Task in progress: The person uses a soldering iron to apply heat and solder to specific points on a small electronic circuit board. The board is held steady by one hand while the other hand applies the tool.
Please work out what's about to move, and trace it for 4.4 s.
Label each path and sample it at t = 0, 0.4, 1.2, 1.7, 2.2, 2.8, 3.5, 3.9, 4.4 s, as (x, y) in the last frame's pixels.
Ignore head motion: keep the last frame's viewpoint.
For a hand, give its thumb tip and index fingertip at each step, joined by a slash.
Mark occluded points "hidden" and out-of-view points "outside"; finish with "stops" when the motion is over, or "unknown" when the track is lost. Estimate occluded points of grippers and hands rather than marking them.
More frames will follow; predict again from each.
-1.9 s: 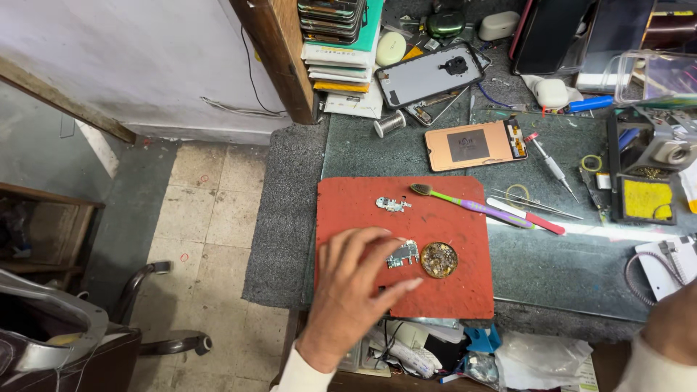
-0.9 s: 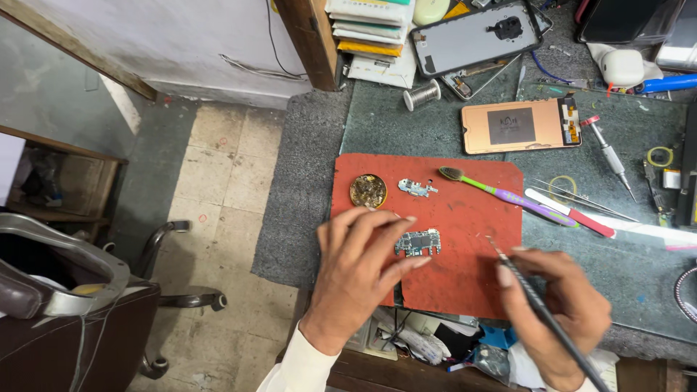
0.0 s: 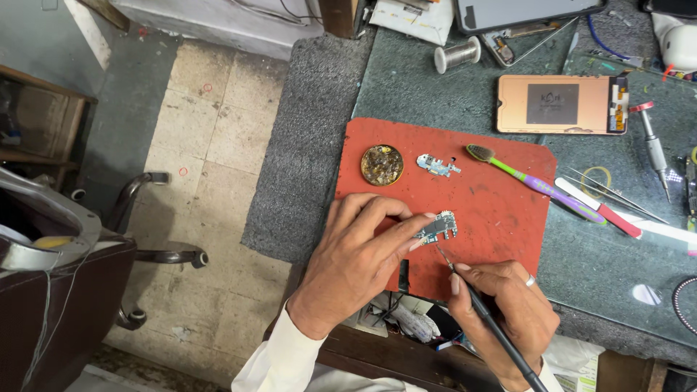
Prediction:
black soldering iron: (488, 319) (477, 319) (471, 325) (473, 327) (473, 329) (477, 330) (477, 333) stops
right hand: (454, 277)/(469, 275) (445, 273)/(457, 268) (444, 272)/(454, 272) (444, 273)/(456, 274) (445, 274)/(457, 275) (446, 274)/(458, 275) (448, 275)/(458, 277) (452, 274)/(462, 276) (453, 272)/(464, 275)

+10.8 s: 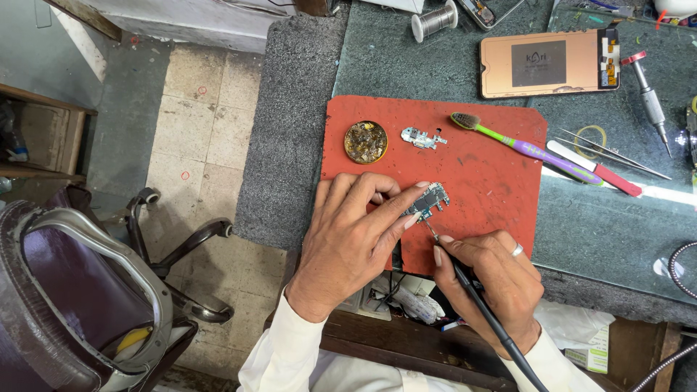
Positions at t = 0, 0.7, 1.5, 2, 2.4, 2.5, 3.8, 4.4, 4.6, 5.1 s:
round tin of soldering flux: (366, 143) (366, 143) (366, 143) (366, 143) (366, 143) (366, 143) (366, 143) (374, 160) (375, 162) (376, 166)
black soldering iron: (479, 302) (481, 309) (508, 308) hidden hidden hidden (597, 253) (471, 238) (472, 239) (473, 243)
left hand: (410, 225)/(426, 185) (402, 219)/(432, 183) (405, 220)/(431, 185) (404, 215)/(424, 183) (403, 211)/(424, 174) (403, 211)/(426, 175) (370, 173)/(327, 107) (378, 187)/(364, 125) (378, 188)/(368, 130) (374, 189)/(373, 136)
right hand: (440, 248)/(450, 247) (439, 251)/(448, 251) (460, 247)/(472, 240) outside outside outside (566, 183)/(582, 174) (433, 213)/(445, 201) stops

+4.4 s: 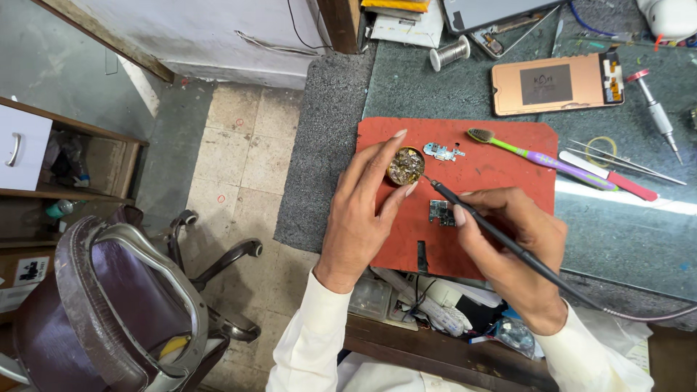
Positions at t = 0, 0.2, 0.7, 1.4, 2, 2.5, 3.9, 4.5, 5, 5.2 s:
round tin of soldering flux: (405, 167) (406, 168) (408, 170) (408, 170) (390, 156) stops
black soldering iron: (498, 234) (499, 235) (500, 239) (499, 240) (531, 302) (527, 299) stops
left hand: (410, 189)/(400, 132) (410, 189)/(403, 137) (406, 190)/(407, 141) (407, 190)/(409, 142) (436, 221)/(445, 194) (439, 227)/(445, 204) stops
right hand: (461, 212)/(472, 201) (460, 210)/(470, 199) (461, 212)/(472, 199) (461, 214)/(472, 199) (495, 266)/(498, 243) (489, 265)/(497, 259) (485, 265)/(490, 256) stops

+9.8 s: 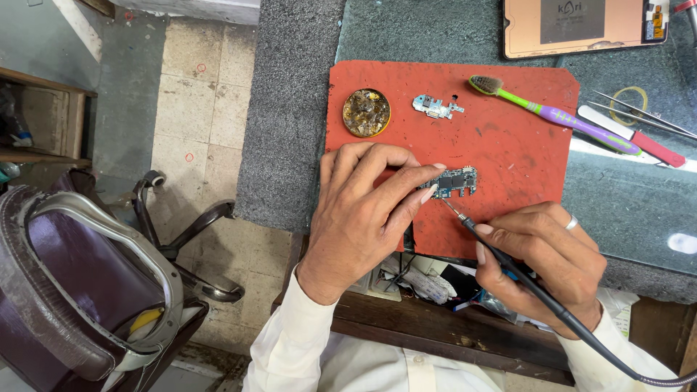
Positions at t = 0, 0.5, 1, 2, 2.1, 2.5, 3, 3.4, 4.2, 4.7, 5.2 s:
black soldering iron: (525, 280) (525, 279) (525, 280) (527, 276) (527, 276) (527, 277) (526, 276) (528, 276) (529, 276) (582, 260) (593, 243)
right hand: (483, 241)/(489, 234) (483, 242)/(488, 233) (484, 240)/(492, 235) (485, 237)/(493, 230) (485, 237)/(493, 231) (484, 236)/(494, 231) (485, 236)/(493, 231) (486, 236)/(493, 231) (487, 237)/(495, 230) (547, 228)/(550, 222) (596, 225)/(582, 226)

